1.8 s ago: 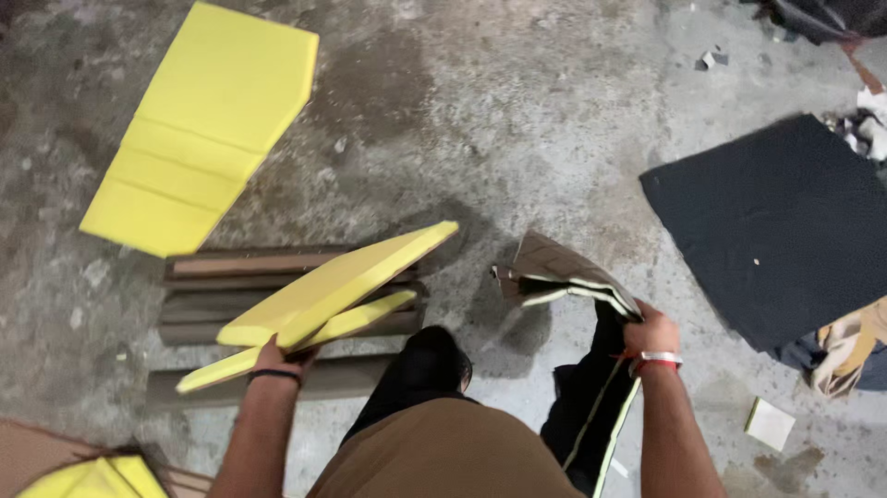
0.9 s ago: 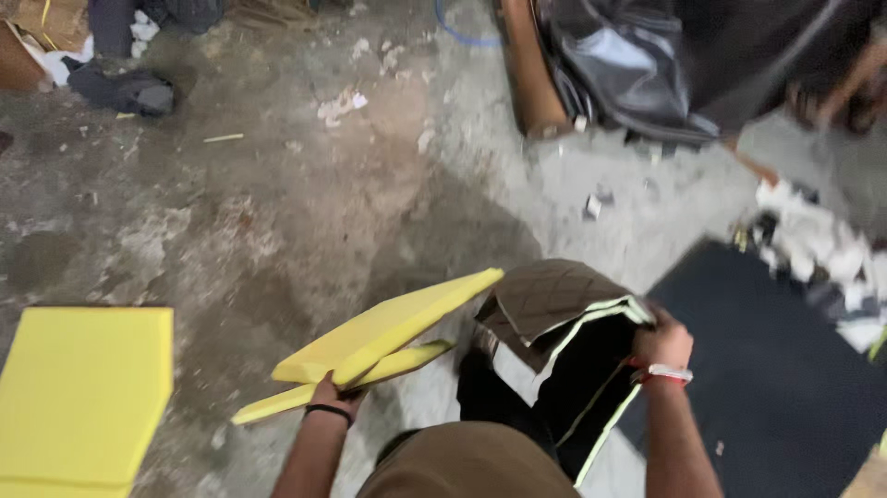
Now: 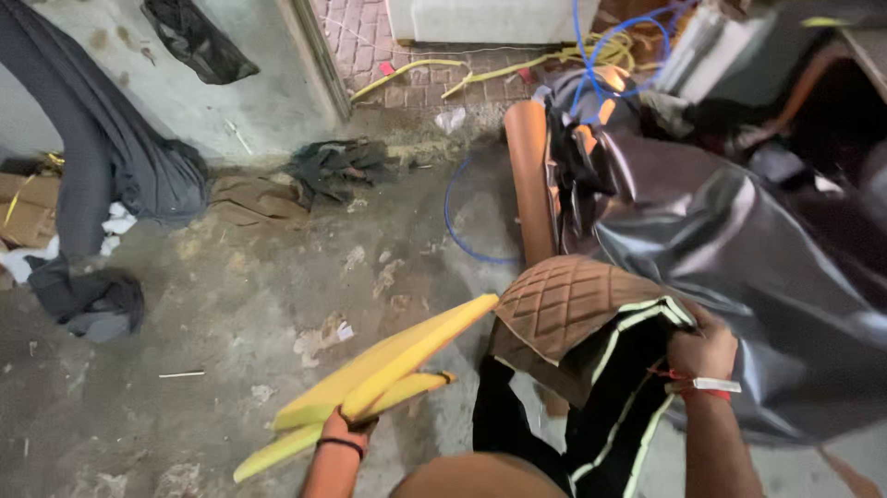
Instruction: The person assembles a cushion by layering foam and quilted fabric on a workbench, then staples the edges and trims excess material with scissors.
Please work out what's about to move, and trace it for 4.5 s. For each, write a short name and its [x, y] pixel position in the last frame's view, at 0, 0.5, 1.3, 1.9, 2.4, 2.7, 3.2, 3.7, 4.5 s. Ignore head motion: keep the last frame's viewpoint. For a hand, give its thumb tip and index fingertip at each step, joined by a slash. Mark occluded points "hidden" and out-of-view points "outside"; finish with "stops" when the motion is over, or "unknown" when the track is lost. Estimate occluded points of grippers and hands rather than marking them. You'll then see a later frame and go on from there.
yellow foam-padded board: [363, 412] [404, 225] [405, 68] outside outside outside outside outside outside
yellow foam-padded board: [384, 362] [416, 188] [429, 43] outside outside outside outside outside outside
brown quilted fabric piece: [575, 307] [558, 50] outside outside outside outside outside outside outside
brown quilted fabric piece: [596, 394] [578, 100] outside outside outside outside outside outside outside
left hand: [342, 397]/[353, 389] [381, 219]/[389, 220] [421, 52]/[424, 61] outside outside outside outside outside outside
right hand: [683, 323]/[683, 293] [603, 34]/[593, 19] outside outside outside outside outside outside outside

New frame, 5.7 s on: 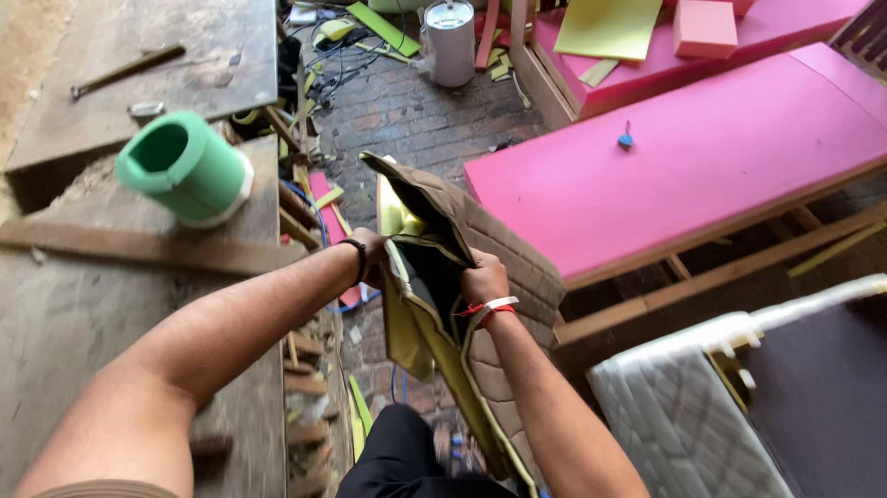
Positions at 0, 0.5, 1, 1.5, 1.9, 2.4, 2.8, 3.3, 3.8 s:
yellow foam-padded board: [396, 297] [358, 169] [332, 47] [341, 3] outside outside [389, 2] [396, 2] outside
yellow foam-padded board: [450, 380] [407, 229] [374, 82] [379, 34] [390, 32] [394, 17] [408, 25] [430, 39] [430, 39]
brown quilted fabric piece: [492, 263] [422, 123] outside outside outside outside outside outside outside
brown quilted fabric piece: [437, 297] [400, 166] [462, 81] [483, 42] [493, 46] [478, 36] [490, 18] [500, 26] outside
left hand: [388, 243]/[390, 253] [358, 145]/[349, 154] [332, 45]/[328, 55] [339, 13]/[336, 22] [356, 15]/[353, 22] [399, 35]/[385, 40] [423, 46]/[404, 53] [409, 40]/[396, 42] outside
right hand: [460, 261]/[452, 248] [435, 126]/[427, 111] [499, 26]/[494, 27] outside [531, 1]/outside outside outside outside outside

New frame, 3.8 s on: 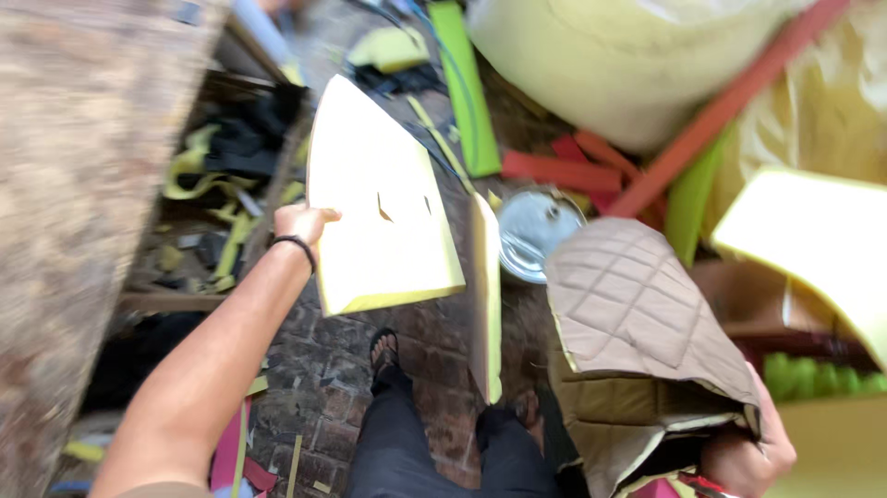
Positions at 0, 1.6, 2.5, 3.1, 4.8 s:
yellow foam-padded board: [381, 208] [43, 168] [67, 181] stops
brown quilted fabric piece: [644, 304] hidden outside [36, 58] outside
brown quilted fabric piece: [631, 422] hidden outside outside hidden
left hand: [339, 216]/[336, 210] [3, 288]/outside [13, 217]/outside [71, 190]/[25, 179] outside

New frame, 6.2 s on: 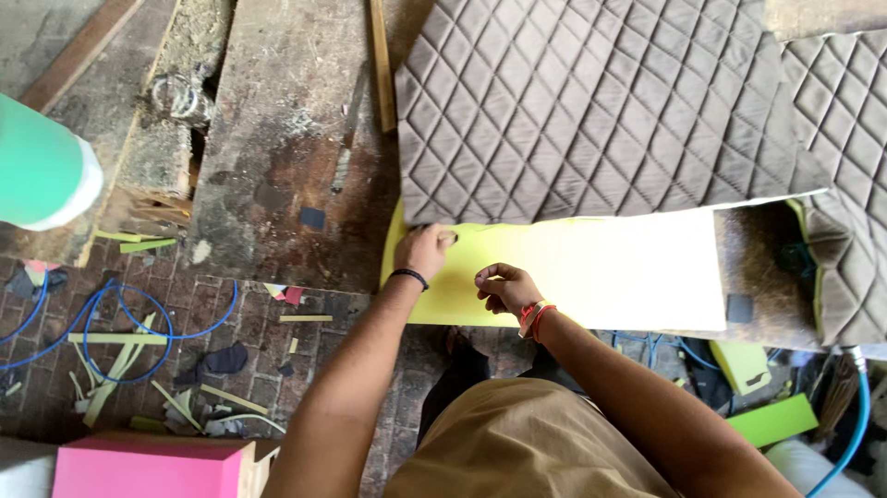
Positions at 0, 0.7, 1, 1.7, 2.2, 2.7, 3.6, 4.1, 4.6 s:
brown quilted fabric piece: [589, 111] [589, 111] [573, 90] [556, 90] [546, 41] [544, 50] [549, 208] stops
wooden-handled hammer: [380, 62] [380, 62] [380, 62] [366, 36] [299, 52] stops
left hand: [451, 242]/[450, 234] [323, 260]/[316, 255] [377, 237]/[364, 224] [386, 137]/[382, 120] [415, 141]/[402, 90] [394, 109]/[406, 88] [400, 339]/[412, 318] [558, 280]/[550, 240] [421, 252]/[386, 228]
right hand: [480, 282]/[482, 283] [520, 259]/[524, 251] [543, 188]/[537, 200] [628, 132]/[616, 141] [564, 66]/[563, 79] [753, 137]/[758, 135] [647, 374]/[637, 375] [597, 289]/[613, 257] [583, 291]/[605, 249]

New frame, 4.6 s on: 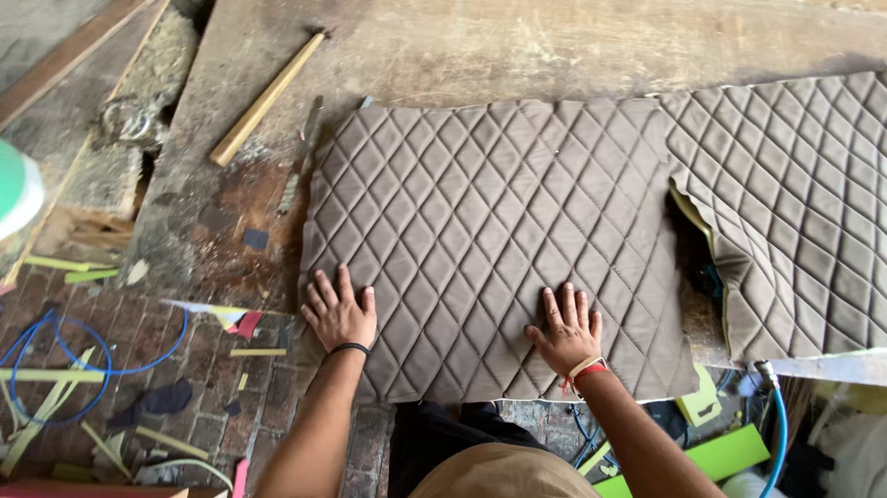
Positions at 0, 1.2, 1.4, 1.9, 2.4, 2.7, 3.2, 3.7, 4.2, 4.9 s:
yellow foam-padded board: hidden hidden hidden hidden hidden hidden hidden [503, 0] [483, 193] [483, 193]
brown quilted fabric piece: [496, 252] [496, 252] [496, 252] [483, 264] [487, 259] [486, 251] [482, 222] [488, 258] [494, 324] [366, 256]
left hand: [372, 289]/[339, 265] [371, 274]/[340, 250] [374, 275]/[341, 249] [324, 289]/[307, 294] [322, 301]/[298, 298] [316, 321]/[332, 331] [310, 278]/[327, 275] outside [324, 334]/[326, 321] [330, 198]/[323, 200]
right hand: [528, 330]/[548, 289] [523, 334]/[543, 295] [529, 337]/[550, 295] [540, 336]/[564, 298] [531, 327]/[558, 298] [520, 333]/[543, 293] [457, 326]/[446, 274] [625, 149]/[659, 136] [536, 340]/[529, 343] [354, 211]/[365, 212]

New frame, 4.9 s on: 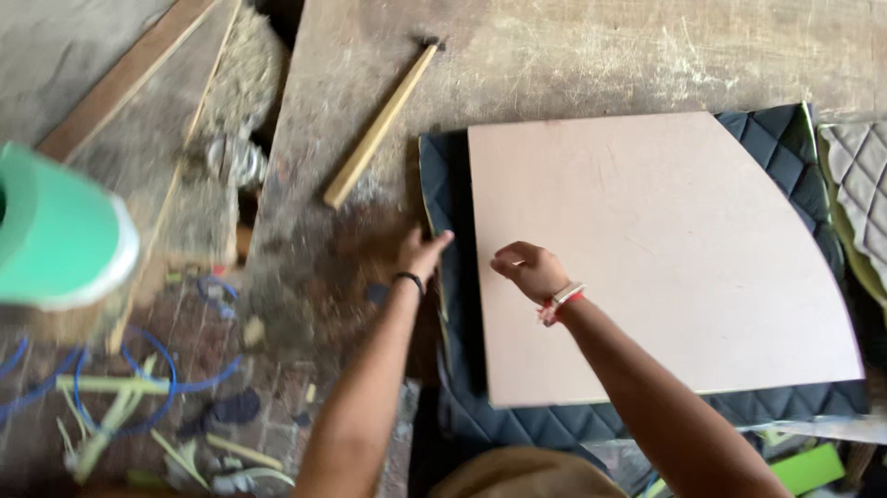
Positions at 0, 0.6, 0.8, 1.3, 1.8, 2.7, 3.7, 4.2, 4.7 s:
yellow foam-padded board: [651, 263] [651, 263] [651, 263] [651, 263] [651, 263] [648, 231] [630, 237] [623, 239] [621, 234]
brown quilted fabric piece: [464, 284] [522, 253] [554, 231] [529, 238] [485, 255] [768, 153] stops
strip of metal staples: [497, 140] [497, 140] [503, 128] [499, 42] stops
left hand: [449, 234]/[432, 231] [471, 216]/[474, 206] [508, 214]/[530, 194] [460, 145]/[472, 128] [453, 127]/[447, 111] [478, 276]/[457, 281] [463, 289]/[448, 286] [460, 285]/[446, 282] [456, 280]/[442, 275]
right hand: [496, 261]/[500, 257] [521, 186]/[520, 199] [549, 164]/[543, 183] [522, 173]/[524, 193] [498, 180]/[509, 192] [786, 309]/[815, 320] [771, 311]/[793, 322] [761, 316]/[777, 322] [755, 316]/[768, 313]

